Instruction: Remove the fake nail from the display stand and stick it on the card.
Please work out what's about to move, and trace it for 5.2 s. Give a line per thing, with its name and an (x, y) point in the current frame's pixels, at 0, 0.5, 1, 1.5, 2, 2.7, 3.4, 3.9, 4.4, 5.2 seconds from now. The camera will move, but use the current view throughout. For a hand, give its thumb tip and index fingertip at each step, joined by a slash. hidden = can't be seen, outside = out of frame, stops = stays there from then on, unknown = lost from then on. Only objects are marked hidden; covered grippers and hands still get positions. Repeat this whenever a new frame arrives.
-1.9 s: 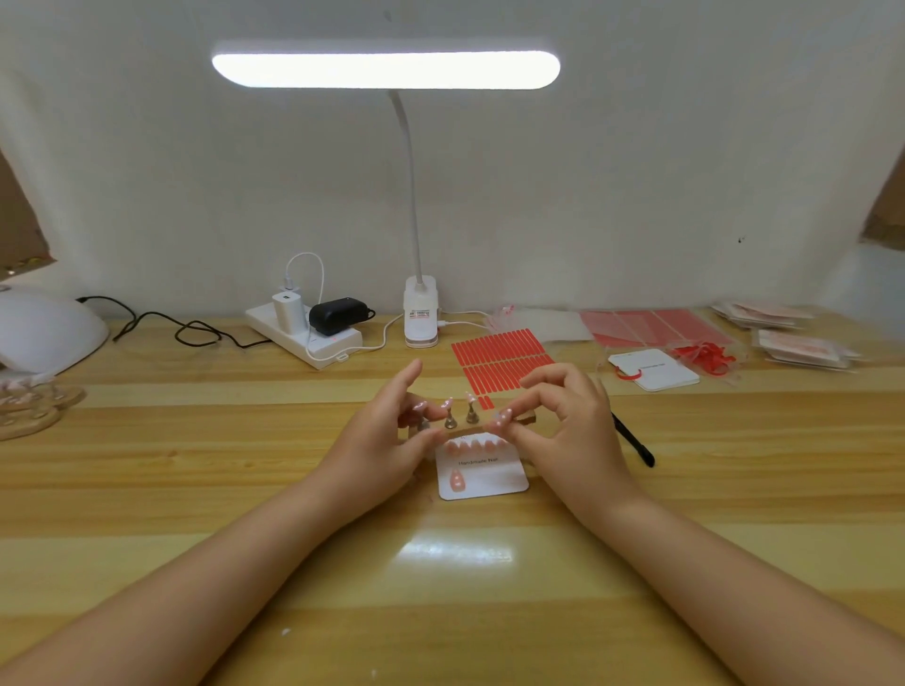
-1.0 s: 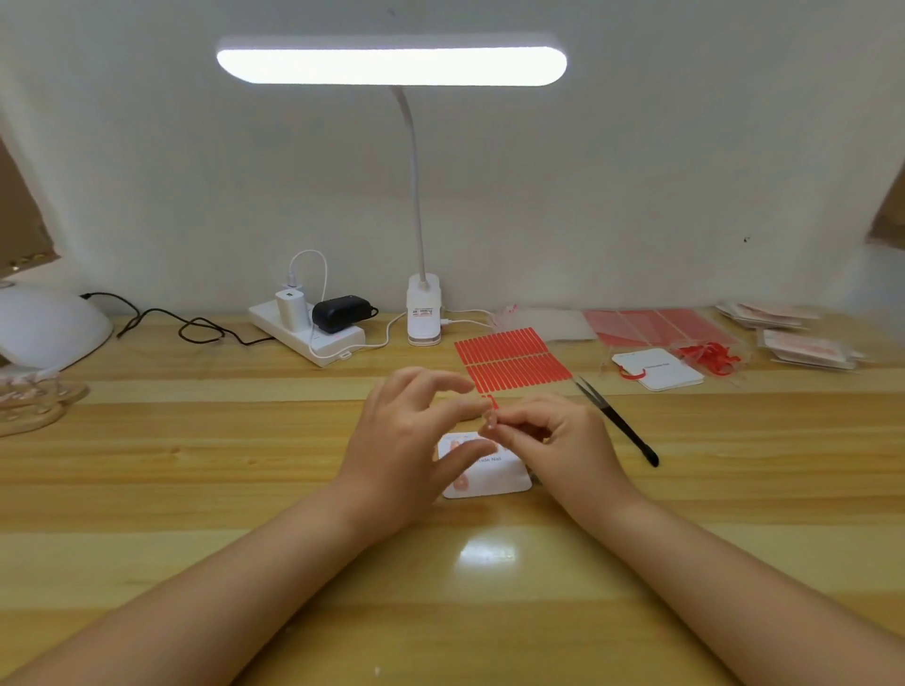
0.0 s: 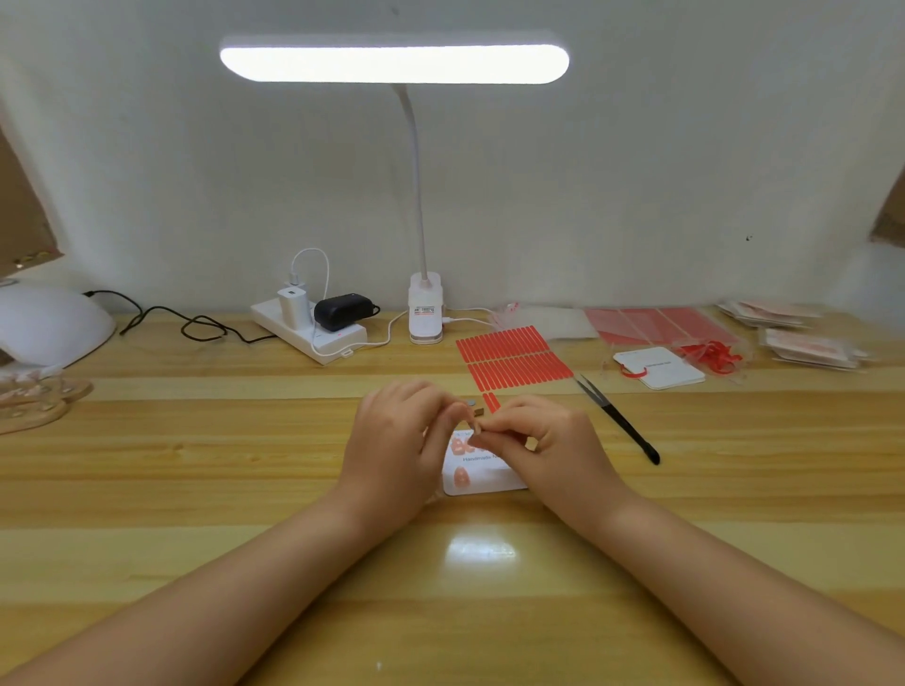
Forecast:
white nail display card: (482, 465) (482, 465) (482, 465) (482, 465) (482, 465) (482, 465) (482, 465) (482, 465) (477, 453) (497, 452)
metal nail holder peg: (475, 426) (488, 375) (449, 395) stops
metal nail holder peg: (537, 466) (537, 466) (537, 466) (537, 466) (533, 470) (518, 404) (469, 389) stops
pink fake nail: (430, 398) (387, 375) (391, 375) (394, 378) (394, 378) hidden hidden hidden hidden hidden
left hand: (460, 401)/(465, 420) (375, 367)/(393, 370) (379, 369)/(396, 374) (381, 370)/(399, 374) (382, 369)/(399, 374) (431, 393)/(440, 409) (424, 384)/(430, 404) (437, 386)/(445, 390) (442, 399)/(447, 390) (461, 431)/(459, 419)
right hand: (476, 438)/(466, 432) (472, 378)/(481, 380) (431, 398)/(445, 391) (535, 449)/(512, 449) (532, 463)/(525, 470) (523, 401)/(517, 403) (452, 394)/(459, 373) (489, 391)/(495, 399) (461, 495)/(479, 414) (479, 481)/(486, 408)

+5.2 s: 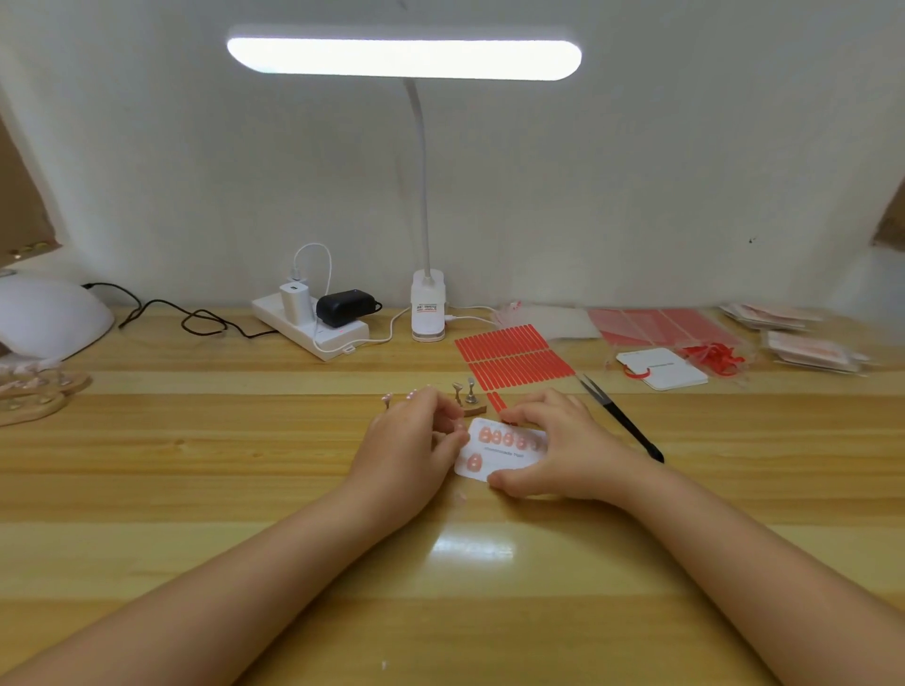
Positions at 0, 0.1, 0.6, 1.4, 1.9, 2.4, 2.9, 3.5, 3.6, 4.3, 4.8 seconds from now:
white nail display card: (501, 451) (504, 450) (501, 452) (499, 411) (532, 375) (543, 367) (539, 369) (538, 369) (540, 368) (519, 362) (520, 362)
pink fake nail: hidden hidden hidden hidden (452, 321) (513, 350) (514, 371) (517, 385) (519, 383) (511, 391) (510, 390)
left hand: (465, 429)/(463, 417) (469, 434)/(469, 422) (480, 424)/(479, 414) (459, 387)/(455, 371) (446, 339)/(456, 307) (489, 359)/(500, 343) (499, 375)/(499, 372) (509, 389)/(504, 386) (513, 392)/(507, 388) (495, 376)/(510, 380) (496, 375)/(514, 376)
right hand: (482, 479)/(489, 406) (484, 478)/(490, 409) (488, 479)/(483, 414) (492, 409)/(504, 378) (509, 377)/(502, 359) (526, 353)/(508, 344) (520, 355)/(502, 348) (519, 356)/(504, 350) (522, 355)/(506, 352) (506, 385)/(496, 379) (500, 387)/(495, 377)

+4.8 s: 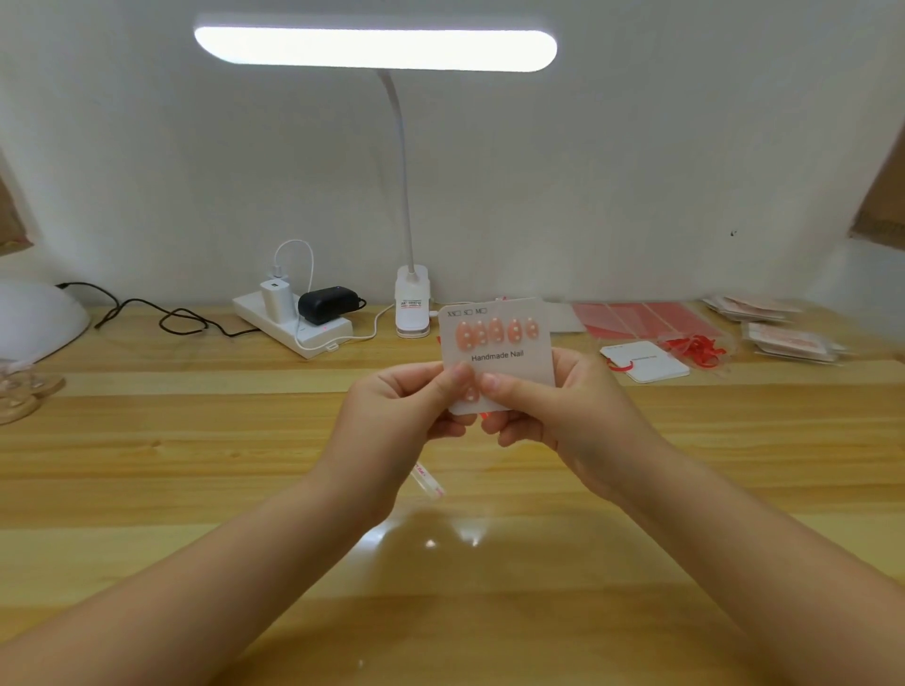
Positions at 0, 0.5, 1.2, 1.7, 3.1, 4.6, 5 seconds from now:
white nail display card: (496, 356) (499, 361) (497, 371) (472, 440) (468, 456) stops
wooden nail stand base: (435, 405) (435, 405) (435, 405) (435, 405) (478, 416) (424, 414) (424, 414)
metal nail holder peg: (438, 391) (438, 391) (438, 391) (438, 391) (516, 382) hidden (450, 389)
metal nail holder peg: (453, 387) (453, 387) (453, 387) (453, 387) (530, 376) (464, 386) (464, 386)
metal nail holder peg: hidden hidden hidden hidden (492, 392) (478, 417) (470, 428)
pink fake nail: (486, 385) (489, 388) (488, 399) (462, 454) (463, 469) stops
pink fake nail: hidden hidden hidden hidden (490, 381) (478, 411) (465, 421)
left hand: (473, 370)/(492, 371) (474, 376)/(492, 378) (473, 380)/(459, 352) (452, 422)/(438, 378) (456, 425)/(438, 356) (479, 424)/(473, 401) (462, 411)/(460, 424)
right hand: (479, 381)/(474, 372) (481, 387)/(473, 384) (483, 391)/(477, 396) (537, 370)/(541, 411) (493, 406)/(489, 406) (484, 421)/(476, 414) (472, 433)/(465, 426)

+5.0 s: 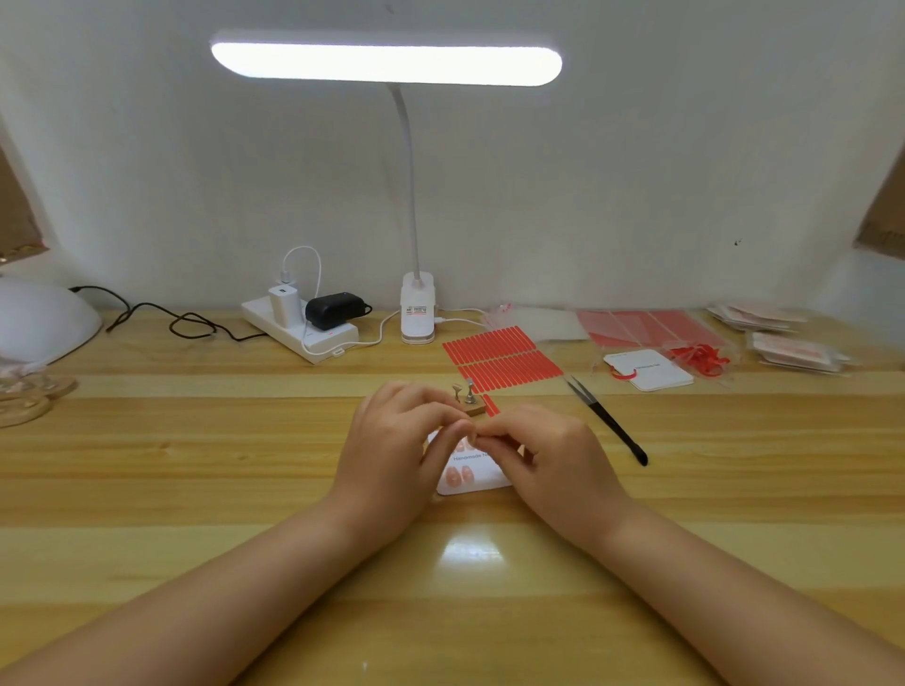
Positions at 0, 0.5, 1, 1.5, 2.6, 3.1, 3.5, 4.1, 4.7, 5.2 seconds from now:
white nail display card: (472, 464) (472, 464) (472, 464) (472, 464) (477, 447) (485, 425) (506, 379) stops
metal nail holder peg: (474, 434) (496, 387) (422, 397) stops
pink fake nail: (468, 475) (468, 475) (468, 475) (468, 475) (471, 473) (473, 454) (488, 400) hidden hidden (485, 400)
pink fake nail: (470, 427) hidden hidden hidden hidden hidden (458, 358) (491, 393) (494, 405) (502, 403)
left hand: (466, 417)/(464, 430) (393, 370)/(399, 372) (395, 371)/(389, 364) (404, 371)/(395, 364) (439, 408)/(440, 396) (439, 382)/(438, 364) (456, 377)/(458, 337) (484, 392)/(480, 383) (487, 401)/(483, 398) (445, 354)/(444, 328)
right hand: (476, 439)/(469, 432) (489, 394)/(488, 401) (419, 385)/(423, 400) (464, 395)/(482, 421) (464, 495)/(491, 377) (487, 428)/(476, 427) (510, 381)/(499, 389) (501, 379)/(485, 386) (496, 388)/(485, 400) (503, 384)/(496, 390)

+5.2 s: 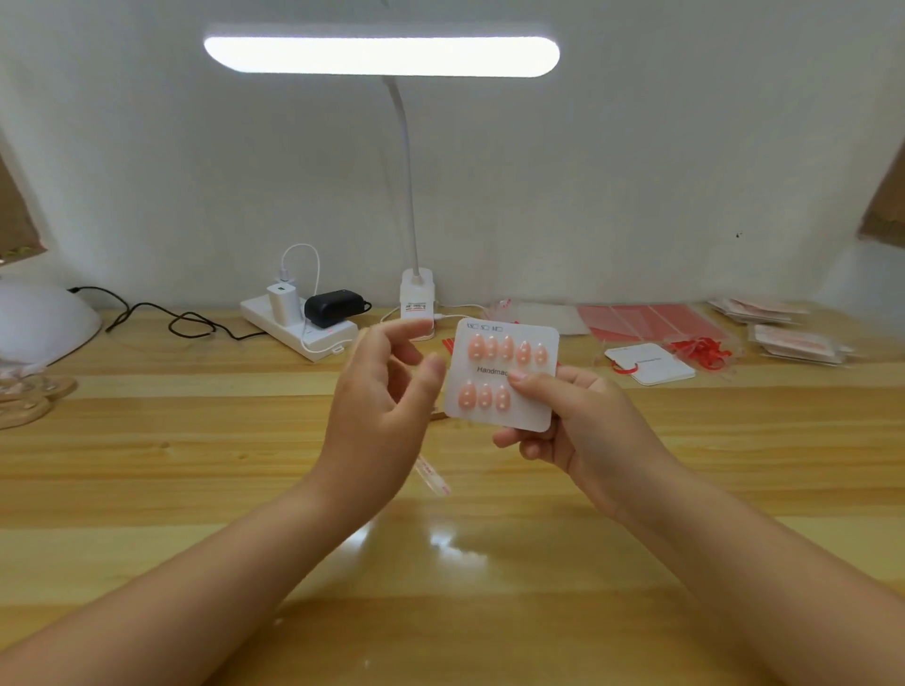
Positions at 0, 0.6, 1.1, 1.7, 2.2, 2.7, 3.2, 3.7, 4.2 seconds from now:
white nail display card: (502, 373) (499, 406) (502, 401) (500, 402) (499, 407) (491, 396) (495, 397) (483, 432) (485, 456)
pink fake nail: (485, 396) (487, 426) (490, 423) (491, 425) (488, 428) (479, 418) (483, 419) (474, 443) (478, 467)
pink fake nail: (502, 399) (502, 424) (505, 423) (506, 422) (502, 426) (496, 418) (499, 419) (488, 446) (492, 467)
left hand: (444, 350)/(442, 324) (461, 410)/(471, 420) (463, 409)/(473, 422) (465, 411)/(471, 429) (461, 411)/(470, 428) (450, 404)/(463, 415) (454, 404)/(465, 417) (449, 413)/(440, 372) (399, 394)/(383, 351)
right hand: (502, 379)/(495, 386) (487, 420)/(477, 423) (501, 406)/(482, 418) (496, 418)/(484, 419) (491, 417)/(479, 416) (487, 409)/(477, 422) (494, 407)/(481, 424) (565, 368)/(539, 399) (547, 387)/(541, 434)

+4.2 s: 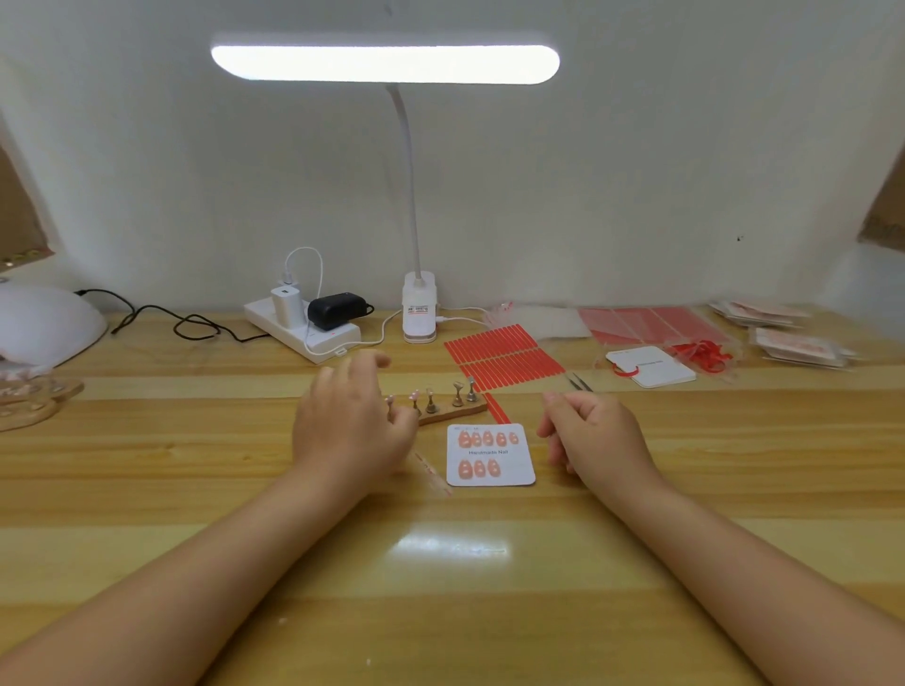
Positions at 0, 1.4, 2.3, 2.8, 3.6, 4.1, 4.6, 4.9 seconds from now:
wooden nail stand base: (441, 414) (488, 425) (415, 418) stops
metal nail holder peg: (414, 406) (506, 413) (490, 418) (481, 428) (457, 397) (434, 403) stops
pink fake nail: (413, 395) (508, 405) (488, 412) (478, 423) (391, 379) (393, 379) (404, 378) (423, 385)
left hand: (401, 395)/(386, 353) (482, 433)/(468, 382) (486, 432)/(478, 407) (470, 422)/(471, 419) (378, 369)/(396, 373) (381, 369)/(400, 372) (392, 369)/(408, 373) (415, 380)/(430, 382)
right hand: (548, 389)/(542, 435) (498, 417)/(497, 422) (495, 426)/(485, 413) (491, 433)/(480, 425) (458, 394)/(458, 407) (436, 397)/(436, 403) (482, 399)/(503, 423) (499, 475)/(505, 421)

